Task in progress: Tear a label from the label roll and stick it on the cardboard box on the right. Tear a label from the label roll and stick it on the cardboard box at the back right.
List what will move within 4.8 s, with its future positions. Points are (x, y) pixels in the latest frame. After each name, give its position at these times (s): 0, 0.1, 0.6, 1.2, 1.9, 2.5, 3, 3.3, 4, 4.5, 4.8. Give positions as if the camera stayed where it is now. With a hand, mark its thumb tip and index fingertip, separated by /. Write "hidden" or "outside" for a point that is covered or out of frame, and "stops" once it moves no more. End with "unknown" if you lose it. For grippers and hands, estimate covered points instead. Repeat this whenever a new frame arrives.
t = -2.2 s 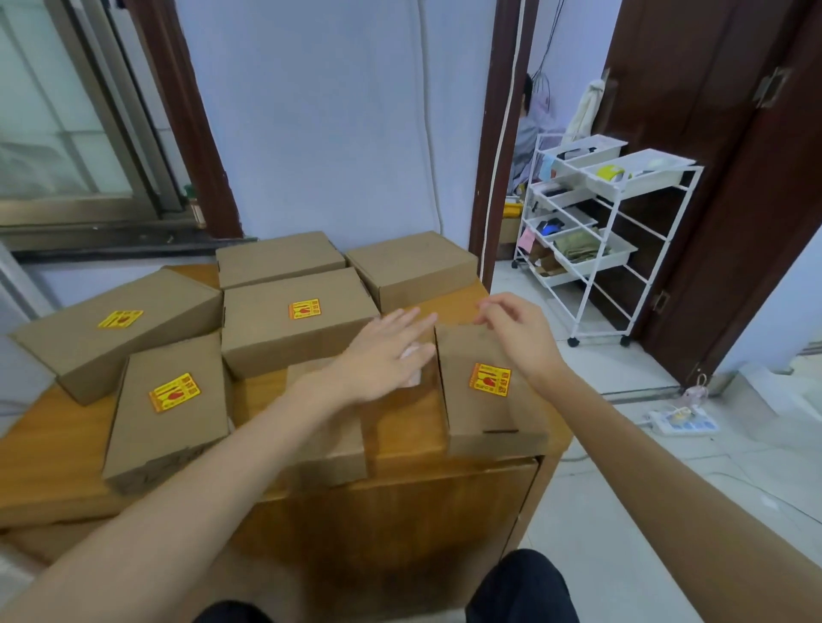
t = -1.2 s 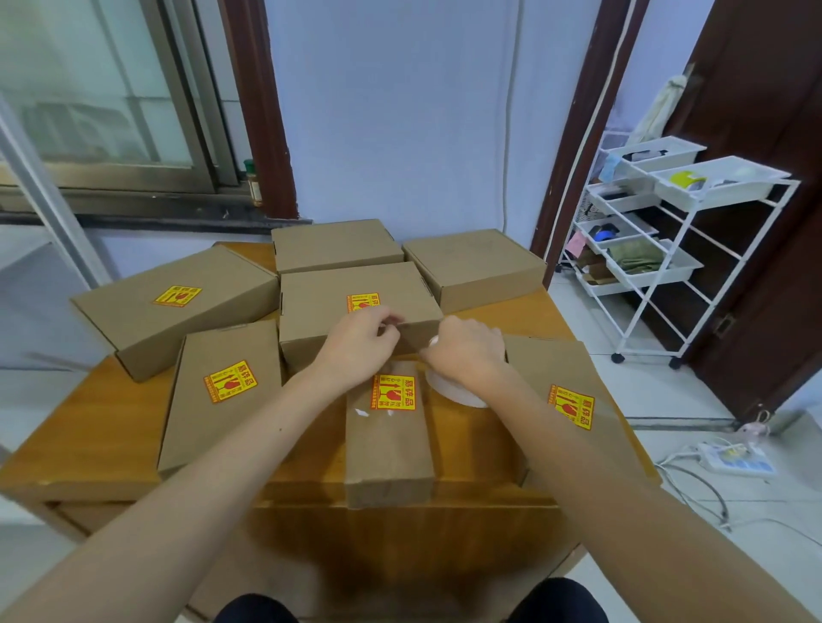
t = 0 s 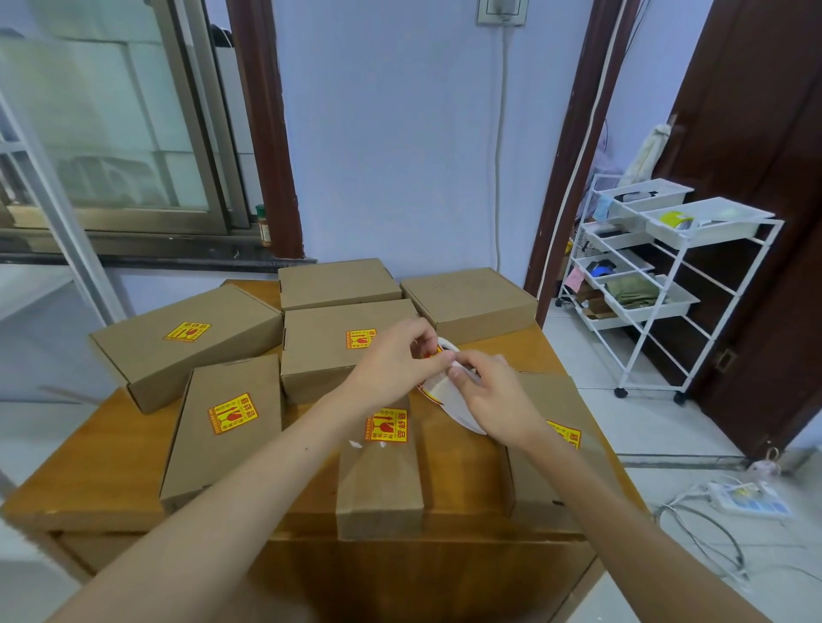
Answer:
roll of yellow labels with white backing: (450, 383) (450, 383) (449, 383) (433, 389) (437, 401) stops
yellow and red fragile label: hidden hidden (432, 352) (374, 333) (400, 310) (348, 275) (343, 282) stops
left hand: (451, 353)/(432, 356) (449, 352)/(431, 356) (429, 346)/(433, 353) (359, 327)/(362, 330) (384, 316)/(391, 303) (345, 278)/(342, 271) (342, 283)/(335, 289) (359, 292)/(351, 283) (381, 308)/(388, 300) (389, 329)/(398, 322) (399, 336)/(409, 332)
right hand: (451, 364)/(438, 362) (451, 364)/(438, 362) (450, 361)/(438, 365) (447, 379)/(439, 390) (437, 333)/(428, 328) (404, 298)/(404, 284) (405, 295)/(403, 281) (406, 300)/(405, 286) (392, 370)/(436, 385) (428, 380)/(436, 397) (408, 362)/(437, 393)

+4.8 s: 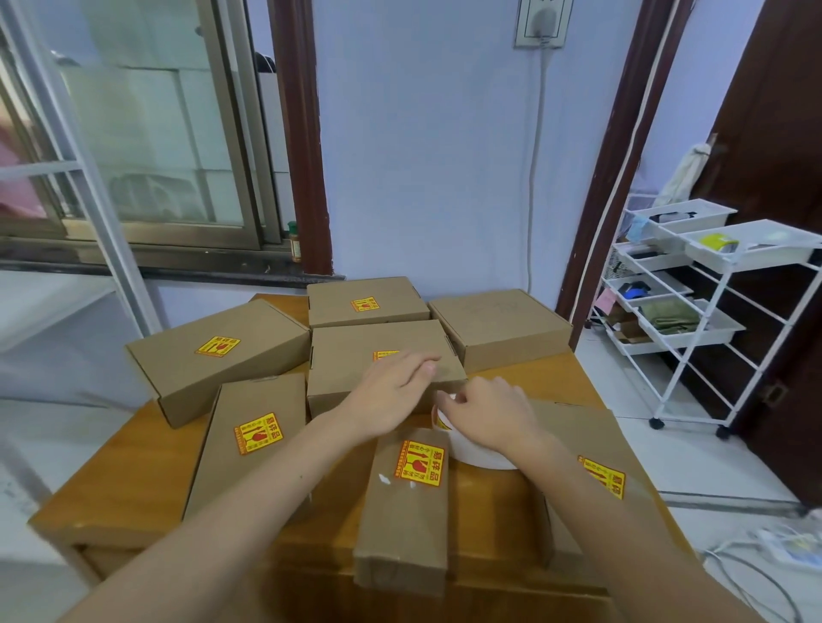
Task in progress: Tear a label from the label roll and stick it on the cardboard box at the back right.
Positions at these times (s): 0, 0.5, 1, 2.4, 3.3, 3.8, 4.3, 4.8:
roll of yellow labels with white backing: (465, 434) (469, 440) (486, 417) (482, 412) (472, 429) stops
yellow and red fragile label: hidden hidden (473, 389) (437, 372) (463, 351) (492, 314) (493, 324) (492, 322)
left hand: (429, 361)/(439, 357) (411, 360)/(423, 357) (481, 397)/(483, 372) (419, 359)/(420, 365) (444, 345)/(448, 342) (471, 310)/(481, 304) (465, 328)/(483, 322) (515, 340)/(507, 320)
right hand: (438, 389)/(468, 424) (436, 403)/(448, 407) (480, 405)/(476, 418) (487, 403)/(484, 397) (493, 374)/(494, 355) (539, 352)/(537, 330) (531, 326)/(527, 308) (537, 334)/(534, 317)

